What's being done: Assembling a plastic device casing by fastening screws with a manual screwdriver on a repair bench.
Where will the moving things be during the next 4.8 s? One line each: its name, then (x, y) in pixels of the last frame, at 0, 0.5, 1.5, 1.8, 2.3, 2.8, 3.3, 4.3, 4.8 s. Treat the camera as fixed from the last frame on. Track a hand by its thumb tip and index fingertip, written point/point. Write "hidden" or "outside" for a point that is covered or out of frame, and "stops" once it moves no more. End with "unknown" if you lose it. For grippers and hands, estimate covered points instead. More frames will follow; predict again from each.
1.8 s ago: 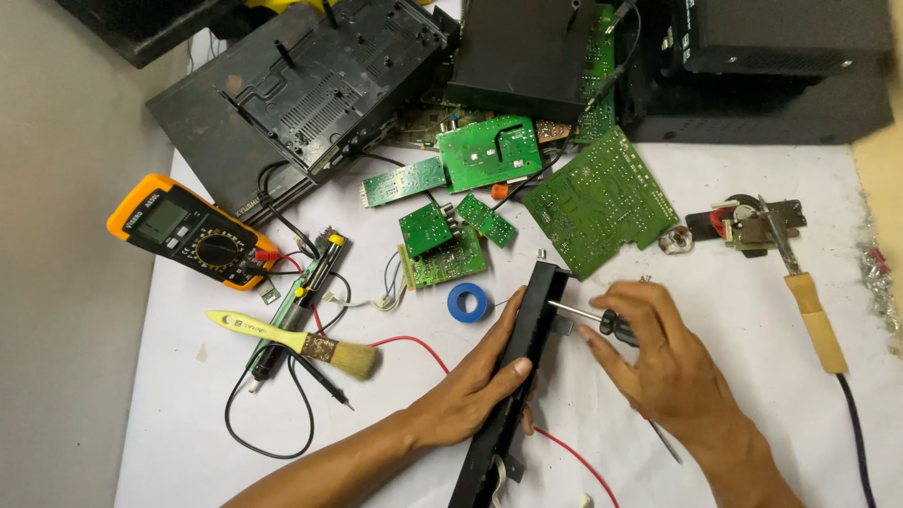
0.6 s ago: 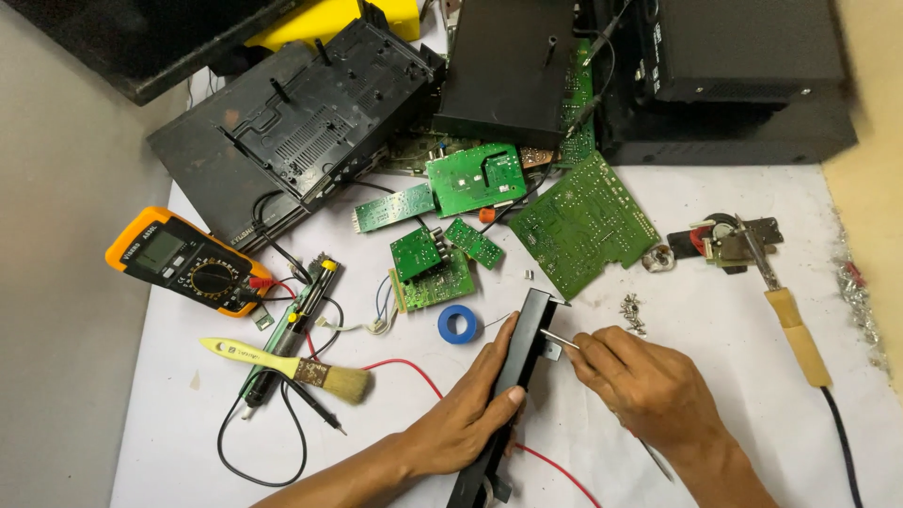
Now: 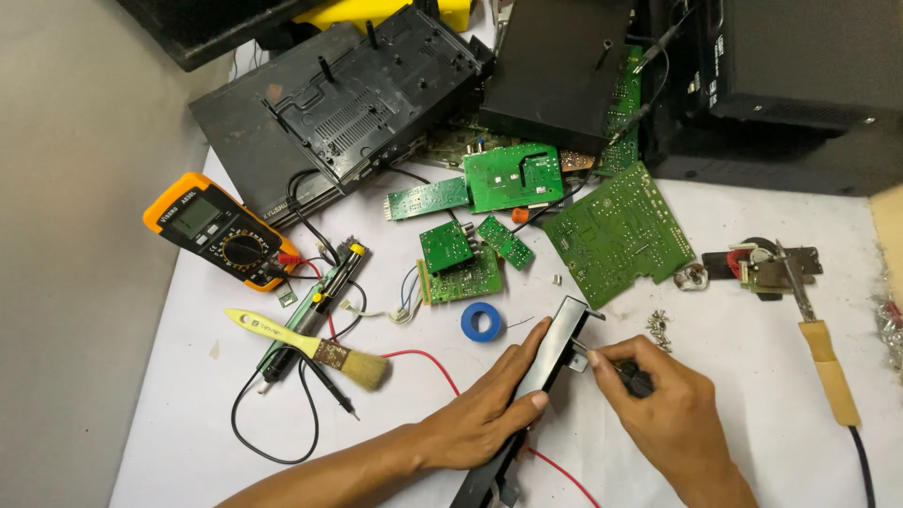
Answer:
long black plastic casing with green circuit board: (519, 411) (521, 410) (529, 413) (526, 410) (526, 410) (527, 409) (529, 409) (516, 390) (510, 382)
black-handled screwdriver: (621, 370) (625, 376) (631, 379) hidden hidden hidden hidden (737, 358) (713, 359)
left hand: (544, 395)/(547, 318) (543, 400)/(546, 326) (549, 406)/(551, 330) (548, 404)/(548, 327) (548, 404)/(547, 327) (549, 405)/(550, 328) (552, 405)/(550, 329) (523, 369)/(521, 313) (506, 353)/(527, 323)
right hand: (597, 363)/(604, 366) (589, 359)/(596, 369) (586, 356)/(602, 378) (584, 353)/(593, 358) (592, 354)/(588, 351) (590, 359)/(582, 348) (583, 351)/(589, 352) (700, 328)/(705, 328) (688, 353)/(686, 347)

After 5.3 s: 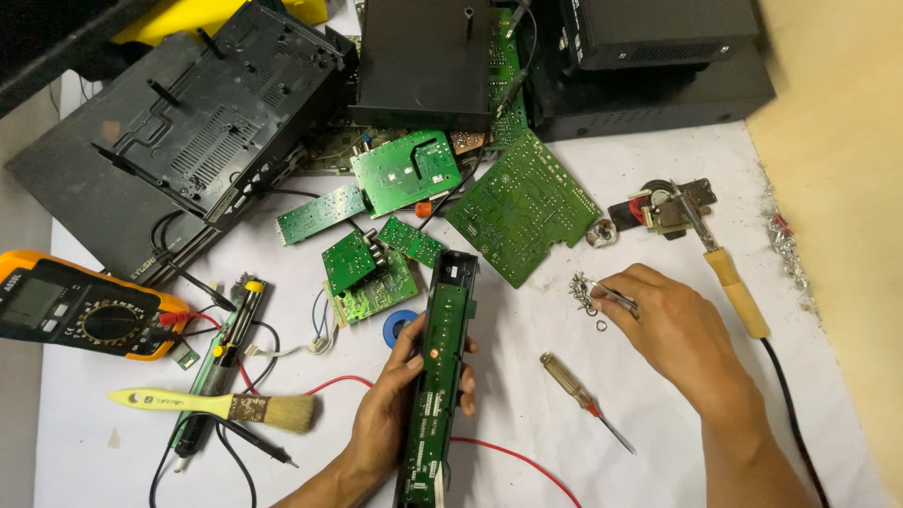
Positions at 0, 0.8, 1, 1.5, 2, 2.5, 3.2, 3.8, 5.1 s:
long black plastic casing with green circuit board: (437, 381) (440, 375) (441, 374) (444, 375) (440, 366) (449, 357) (457, 340) (438, 316) (434, 312)
black-handled screwdriver: (626, 303) (635, 303) (628, 303) (618, 300) (620, 313) (541, 406) (556, 430) (513, 428) (517, 419)
left hand: (419, 359)/(444, 311) (420, 353)/(451, 310) (423, 354)/(450, 313) (426, 351)/(451, 312) (423, 340)/(458, 310) (431, 355)/(458, 311) (437, 364)/(456, 307) (441, 381)/(415, 290) (443, 386)/(411, 289)
right hand: (602, 303)/(600, 298) (609, 302)/(612, 298) (601, 302)/(605, 295) (595, 303)/(598, 292) (588, 310)/(591, 295) (499, 410)/(497, 398) (512, 431)/(511, 417) (500, 424)/(494, 412) (481, 419)/(482, 402)

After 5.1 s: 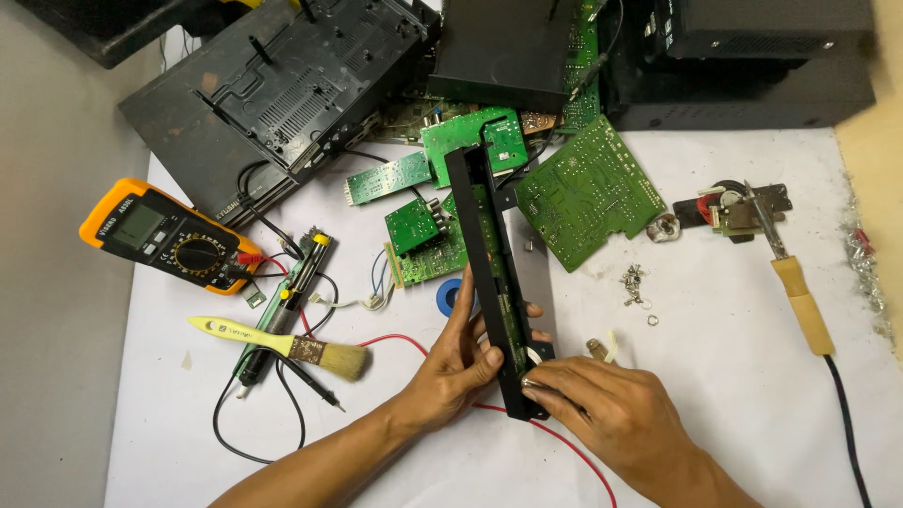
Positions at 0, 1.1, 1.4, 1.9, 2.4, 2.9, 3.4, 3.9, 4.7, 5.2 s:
long black plastic casing with green circuit board: (497, 285) (497, 285) (496, 285) (495, 281) (495, 280) (496, 281) (498, 280) (496, 277) (479, 267) (487, 274)
black-handled screwdriver: (567, 399) (577, 403) (568, 398) (590, 394) (597, 379) (592, 378) (593, 380) (587, 395) (614, 375) (595, 385)
left hand: (500, 356)/(474, 262) (500, 357)/(470, 264) (500, 357)/(470, 263) (496, 347)/(473, 258) (496, 343)/(470, 258) (498, 344)/(473, 258) (501, 346)/(473, 255) (506, 353)/(471, 264) (487, 334)/(453, 251) (494, 341)/(463, 256)
right hand: (530, 394)/(533, 378) (532, 391)/(537, 380) (537, 391)/(534, 380) (577, 389)/(547, 357) (576, 389)/(568, 382) (575, 391)/(564, 382) (575, 392)/(557, 380) (585, 409)/(560, 385) (597, 365)/(603, 366) (576, 374)/(588, 373)

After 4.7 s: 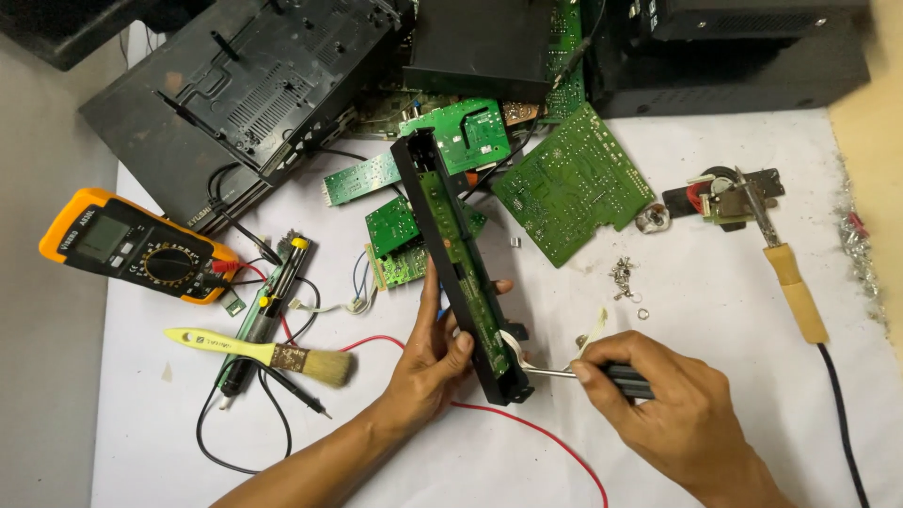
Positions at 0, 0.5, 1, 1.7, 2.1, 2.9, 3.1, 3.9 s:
long black plastic casing with green circuit board: (461, 268) (470, 275) (474, 276) (478, 278) (464, 272) stops
black-handled screwdriver: (601, 377) (583, 387) (580, 389) (571, 384) (572, 386) (569, 374) stops
right hand: (584, 366)/(590, 367) (562, 377)/(575, 374) (557, 381)/(570, 381) (544, 403)/(571, 374) (564, 387)/(542, 380) (560, 381)/(543, 368) (546, 396)/(553, 360) (539, 400)/(549, 358)

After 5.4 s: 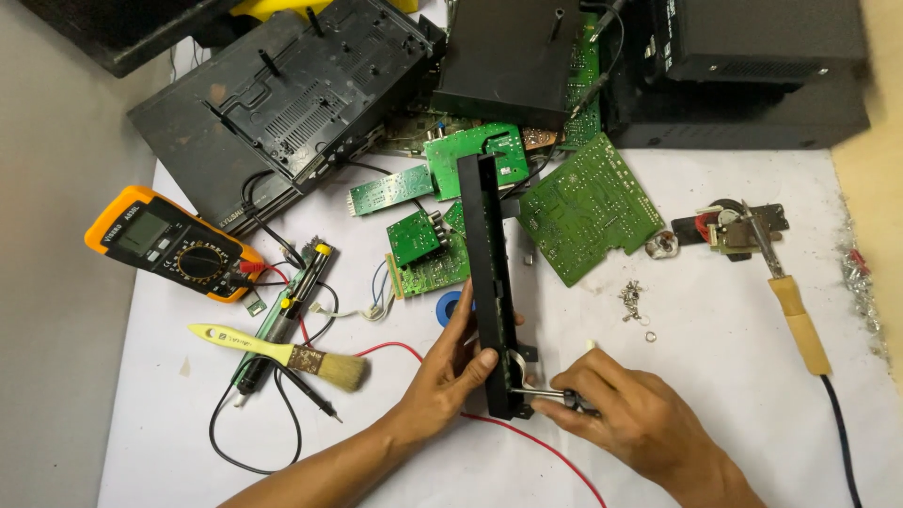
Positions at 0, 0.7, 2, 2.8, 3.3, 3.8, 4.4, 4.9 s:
black-handled screwdriver: (570, 398) (571, 399) (569, 403) (569, 400) (571, 404) (560, 396) (537, 394) (564, 401)
right hand: (568, 378)/(535, 393) (557, 408)/(557, 393) (536, 412)/(546, 384) (535, 401)/(538, 384) (537, 402)/(542, 386) (549, 402)/(556, 380) (538, 419)/(540, 388) (538, 408)/(555, 395)

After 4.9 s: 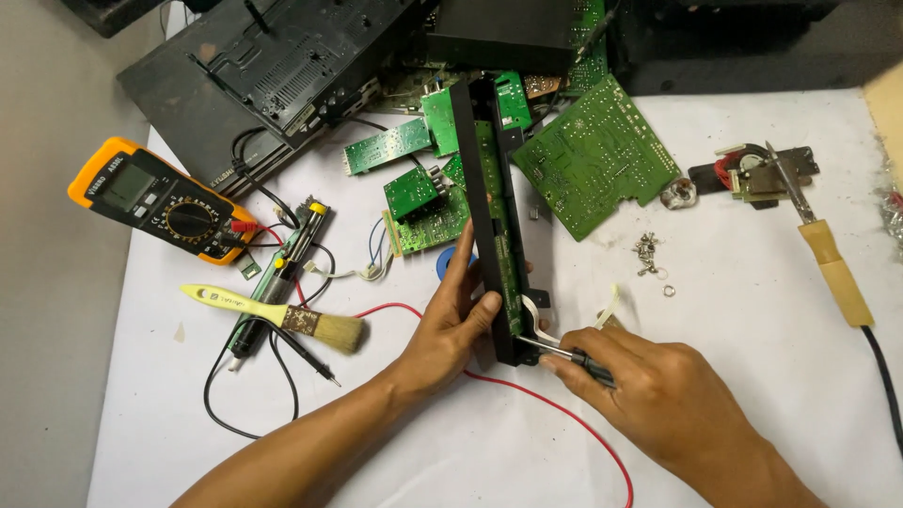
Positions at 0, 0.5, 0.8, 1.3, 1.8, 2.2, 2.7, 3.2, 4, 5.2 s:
long black plastic casing with green circuit board: (495, 226) (509, 249) (513, 243) (511, 230) (514, 217) (499, 220) (502, 220) (513, 239) (518, 247) (539, 268)
black-handled screwdriver: (580, 358) (629, 327) (620, 340) (599, 357) (581, 353) (579, 348) (773, 228) (717, 280) (694, 285) (603, 281)
left hand: (497, 296)/(469, 218) (491, 304)/(495, 227) (498, 305)/(496, 229) (490, 298)/(496, 222) (486, 291)/(493, 216) (478, 282)/(478, 214) (477, 278)/(478, 216) (481, 279)/(497, 231) (503, 297)/(520, 238) (522, 320)/(542, 250)
right hand: (551, 366)/(569, 352) (610, 323)/(612, 312) (596, 335)/(606, 320) (586, 358)/(594, 336) (555, 357)/(564, 347) (555, 347)/(561, 340) (758, 235)/(764, 215) (681, 273)/(670, 267) (653, 284)/(652, 273) (547, 279)/(547, 264)

